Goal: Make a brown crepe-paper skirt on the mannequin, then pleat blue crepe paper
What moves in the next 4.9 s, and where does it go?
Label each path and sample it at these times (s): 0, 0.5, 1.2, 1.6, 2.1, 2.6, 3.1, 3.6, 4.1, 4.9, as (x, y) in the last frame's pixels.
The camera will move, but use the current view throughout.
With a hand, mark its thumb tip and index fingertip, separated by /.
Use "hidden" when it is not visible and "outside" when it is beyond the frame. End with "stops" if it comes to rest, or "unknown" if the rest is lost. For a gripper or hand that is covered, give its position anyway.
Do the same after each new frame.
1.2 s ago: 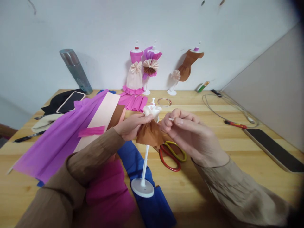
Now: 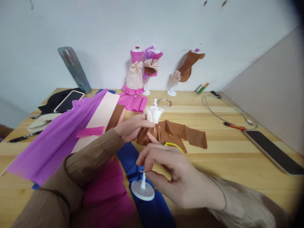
small white mannequin with brown crepe-paper skirt: (151, 132) (152, 136) (153, 137) (152, 137) (152, 137) (150, 137) (150, 137) (153, 136) (160, 140) (161, 143)
left hand: (159, 127)/(159, 124) (159, 128)/(164, 123) (161, 128)/(166, 123) unknown
right hand: (147, 171)/(153, 179) (161, 124)/(165, 127) (158, 126)/(163, 130) (158, 126)/(162, 130) (159, 128)/(162, 130) (157, 127)/(160, 131) (163, 126)/(158, 131) (166, 123)/(170, 134) (174, 131)/(176, 135) (170, 131)/(179, 142)

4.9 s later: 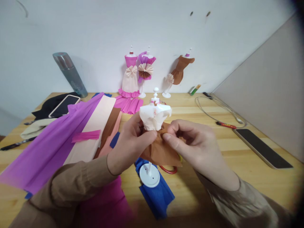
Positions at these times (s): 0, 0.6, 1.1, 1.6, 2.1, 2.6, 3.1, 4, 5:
small white mannequin with brown crepe-paper skirt: (155, 144) (150, 141) (149, 141) (148, 140) (152, 142) stops
left hand: (160, 133)/(162, 117) (156, 129)/(156, 116) (155, 130)/(157, 119) (154, 128)/(155, 118) (157, 129)/(157, 121) (155, 130)/(156, 119) (157, 131)/(158, 121) stops
right hand: (163, 133)/(172, 143) (160, 139)/(167, 144) (158, 145)/(163, 152) (154, 150)/(168, 160) (156, 135)/(163, 141) (156, 133)/(165, 140) (160, 132)/(160, 136) (157, 132)/(163, 135) (158, 131)/(165, 137)

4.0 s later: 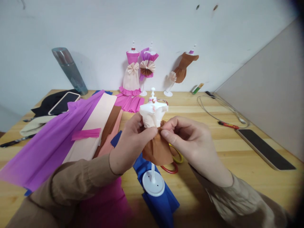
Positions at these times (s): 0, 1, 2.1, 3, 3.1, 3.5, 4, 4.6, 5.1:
right hand: (160, 131)/(165, 135) (161, 131)/(168, 136) (162, 129)/(165, 134) (158, 129)/(165, 134) (158, 128)/(165, 133) (159, 128)/(166, 132) (158, 130)/(170, 131) (163, 129)/(166, 132) (160, 129)/(163, 135)

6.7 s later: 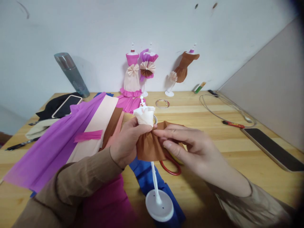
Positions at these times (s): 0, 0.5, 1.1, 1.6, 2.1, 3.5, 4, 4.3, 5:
small white mannequin with brown crepe-paper skirt: (150, 142) (149, 145) (148, 141) (149, 140) (148, 142) (146, 137) (147, 139) (148, 141) (155, 139)
left hand: (157, 127)/(155, 122) (157, 133)/(157, 128) (155, 129)/(156, 126) (154, 129)/(156, 127) (156, 129)/(157, 124) (152, 125)/(155, 126) (153, 126)/(158, 125) (151, 127)/(159, 123) unknown
right hand: (164, 140)/(150, 135) (165, 155)/(155, 158) (159, 158)/(151, 158) (164, 169)/(162, 180) (158, 154)/(162, 157) (157, 144)/(153, 143) (179, 152)/(169, 151) (159, 176)/(150, 148) (159, 126)/(162, 130)

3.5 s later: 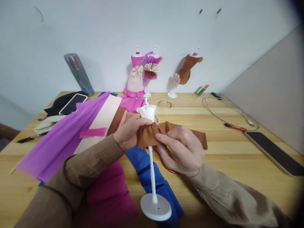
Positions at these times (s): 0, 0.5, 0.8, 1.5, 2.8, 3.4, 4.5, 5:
small white mannequin with brown crepe-paper skirt: (149, 134) (150, 136) (151, 137) (157, 137) (161, 130) (158, 131) (160, 126) (160, 126)
right hand: (159, 141)/(156, 139) (180, 148)/(170, 146) (160, 169)/(153, 143) (161, 124)/(164, 128) (162, 124)/(158, 124) unknown

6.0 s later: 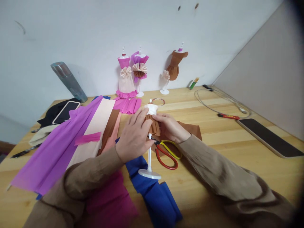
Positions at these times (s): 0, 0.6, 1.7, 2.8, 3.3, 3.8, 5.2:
small white mannequin with brown crepe-paper skirt: (152, 127) (154, 126) (146, 136) (148, 133) (143, 134) (149, 134) (132, 145)
long blue crepe-paper strip: (145, 184) (145, 184) (145, 184) (137, 187) (141, 179) (144, 173) (153, 226)
left hand: (150, 135)/(153, 123) (144, 129)/(152, 123) (146, 123)/(137, 130) (107, 120)/(109, 122) unknown
right hand: (150, 116)/(151, 118) (151, 117)/(152, 118) (144, 125)/(146, 129) (146, 124)/(147, 126) (140, 125)/(141, 128) (143, 123)/(140, 133) (163, 154)/(156, 153)

